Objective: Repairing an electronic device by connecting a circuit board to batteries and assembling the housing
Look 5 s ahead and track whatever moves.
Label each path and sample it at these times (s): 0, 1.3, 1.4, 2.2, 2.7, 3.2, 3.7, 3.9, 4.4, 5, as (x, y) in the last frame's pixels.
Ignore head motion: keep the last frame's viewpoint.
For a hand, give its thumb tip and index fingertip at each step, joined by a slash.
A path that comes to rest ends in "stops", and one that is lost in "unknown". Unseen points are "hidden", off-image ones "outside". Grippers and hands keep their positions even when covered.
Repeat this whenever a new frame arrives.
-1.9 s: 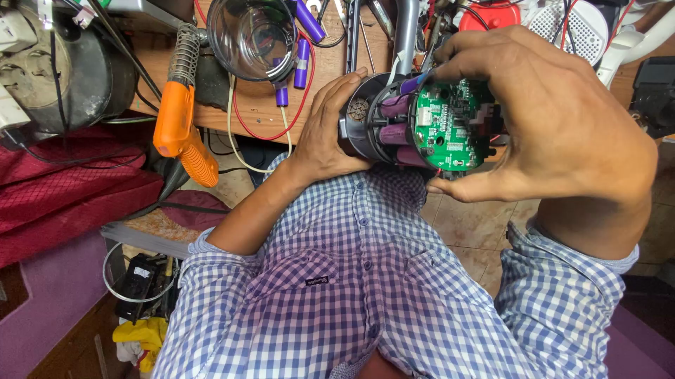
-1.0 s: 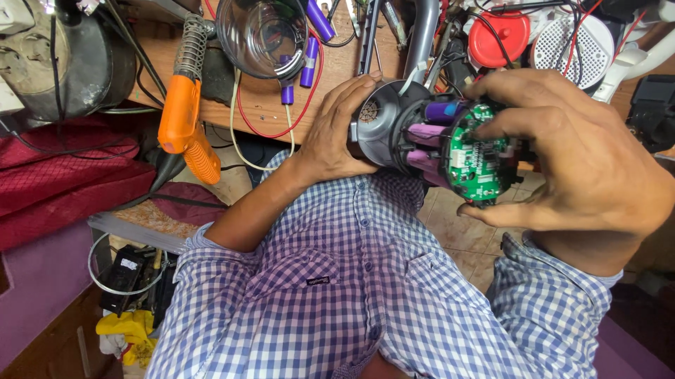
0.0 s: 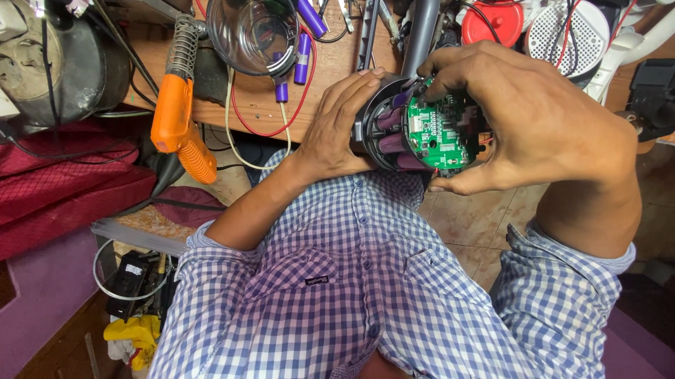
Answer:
grey cylindrical housing with loop handle: (378, 114) (380, 106) (381, 107) (389, 111) (390, 107) (382, 129) (372, 135) (374, 117) stops
battery pack with round green circuit board: (432, 131) (426, 130) (425, 131) (428, 154) (428, 162) (416, 168) (404, 167) (410, 148) (405, 148) (401, 148)
left hand: (395, 164)/(374, 84) (395, 155)/(374, 78) (396, 157)/(375, 79) (401, 161)/(379, 99) (393, 169)/(381, 104) (410, 95)/(412, 96) (434, 100)/(438, 104) (401, 75)/(423, 72) (394, 168)/(372, 89) (386, 170)/(387, 91)
right hand: (442, 192)/(438, 90) (429, 191)/(437, 113) (424, 186)/(437, 115) (430, 197)/(448, 153) (434, 212)/(446, 167) (421, 207)/(434, 176) (416, 182)/(422, 167) (420, 185)/(427, 147) (413, 187)/(427, 146) (412, 186)/(420, 145)

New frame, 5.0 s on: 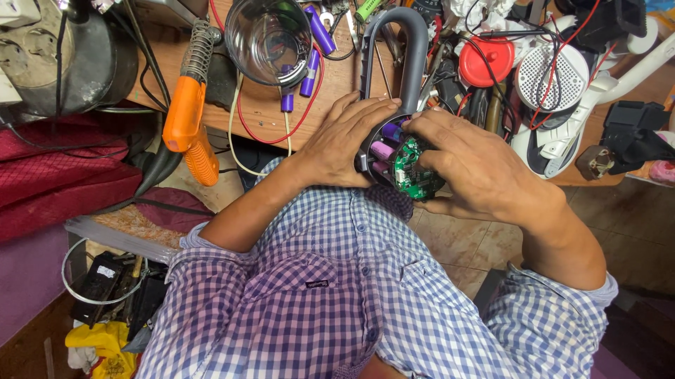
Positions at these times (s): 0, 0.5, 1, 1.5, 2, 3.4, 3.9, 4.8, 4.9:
grey cylindrical housing with loop handle: (380, 128) (381, 129) (378, 124) (380, 118) (386, 117) (380, 93) stops
battery pack with round green circuit board: (407, 162) (409, 155) (402, 155) (408, 154) (411, 156) (396, 141) (401, 145) stops
left hand: (386, 182)/(393, 108) (388, 183)/(394, 106) (389, 176)/(382, 104) (387, 170)/(384, 103) (392, 166)/(390, 105) (385, 151)/(364, 89) (387, 156)/(367, 94) (385, 150)/(364, 95) (384, 148)/(363, 96)
right hand: (416, 198)/(426, 160) (413, 191)/(421, 148) (399, 200)/(415, 143) (416, 151)/(412, 152) (399, 190)/(417, 152) (379, 185)/(400, 121) (384, 183)/(403, 135) (387, 184)/(393, 138) (389, 187)/(392, 138)

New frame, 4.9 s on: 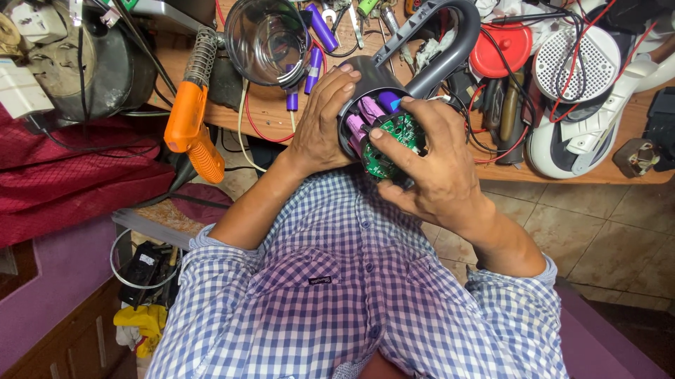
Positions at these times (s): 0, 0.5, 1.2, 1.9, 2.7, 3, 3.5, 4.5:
grey cylindrical housing with loop handle: (372, 84) (378, 84) (369, 89) (373, 83) (374, 96) (382, 97) (380, 115) (386, 110)
battery pack with round green circuit board: (388, 137) (393, 139) (384, 149) (395, 137) (397, 146) (400, 147) (404, 160) (399, 161)
left hand: (378, 142)/(350, 89) (380, 135)/(357, 88) (367, 140)/(346, 101) (385, 135)/(354, 94) (386, 158)/(355, 109) (392, 147)/(362, 110) (388, 172)/(380, 102) (386, 164)/(372, 104)
right hand: (376, 182)/(377, 132) (380, 174)/(384, 134) (362, 195)/(372, 151) (375, 177)/(428, 108) (379, 191)/(430, 121) (380, 199)/(422, 108) (388, 201)/(413, 120) (393, 182)/(406, 122)

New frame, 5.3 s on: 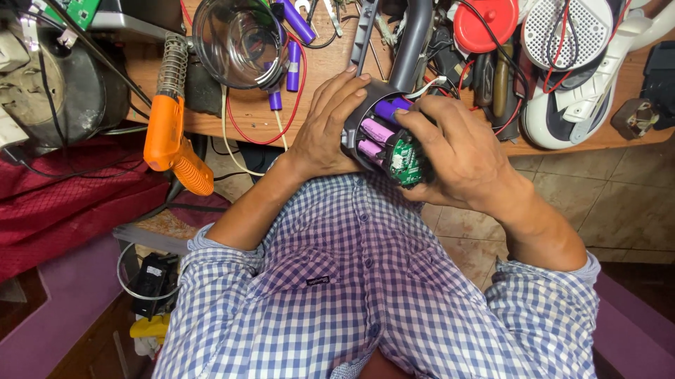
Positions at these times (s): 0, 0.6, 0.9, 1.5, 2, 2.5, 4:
grey cylindrical housing with loop handle: (373, 101) (365, 103) (367, 103) (366, 110) (365, 105) (364, 99) (360, 89)
battery pack with round green circuit board: (399, 149) (391, 154) (391, 152) (383, 148) (376, 149) (363, 141) (347, 127)
left hand: (385, 164)/(363, 94) (383, 168)/(355, 98) (384, 170)/(364, 101) (380, 164)/(357, 102) (378, 168)/(352, 101) (374, 161)/(342, 100) (369, 166)/(327, 90)
right hand: (393, 180)/(404, 112) (384, 183)/(395, 110) (384, 187)/(393, 109) (370, 190)/(379, 101) (384, 213)/(376, 110) (421, 102)/(407, 85) (394, 135)/(391, 128)

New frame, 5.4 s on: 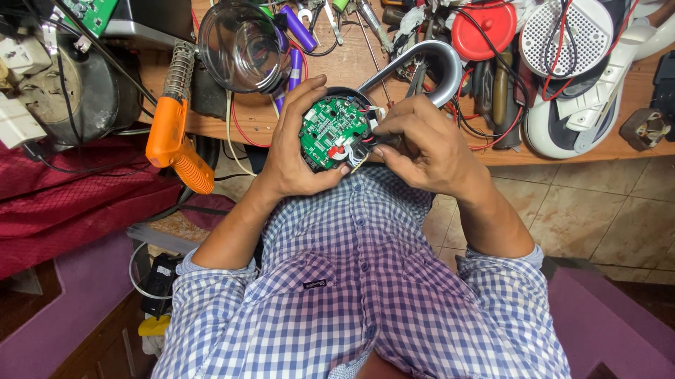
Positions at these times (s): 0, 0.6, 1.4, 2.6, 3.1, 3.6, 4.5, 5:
grey cylindrical housing with loop handle: (346, 99) (346, 97) (347, 97) (351, 147) (355, 143) (344, 98) (348, 96) (354, 94)
battery pack with round green circuit board: (335, 132) (333, 131) (338, 134) (334, 98) (331, 104) (338, 133) (343, 135) (347, 133)
left hand: (352, 168)/(325, 90) (353, 167)/(321, 92) (356, 170)/(324, 95) (322, 124)/(336, 63) (327, 139)/(322, 64) (356, 172)/(331, 94) (358, 171)/(332, 98) (366, 170)/(337, 96)
right hand: (375, 143)/(375, 127) (378, 152)/(371, 141) (383, 143)/(380, 129) (379, 124)/(373, 103) (381, 130)/(374, 112) (391, 146)/(385, 134) (394, 152)/(401, 137) (389, 152)/(396, 134)

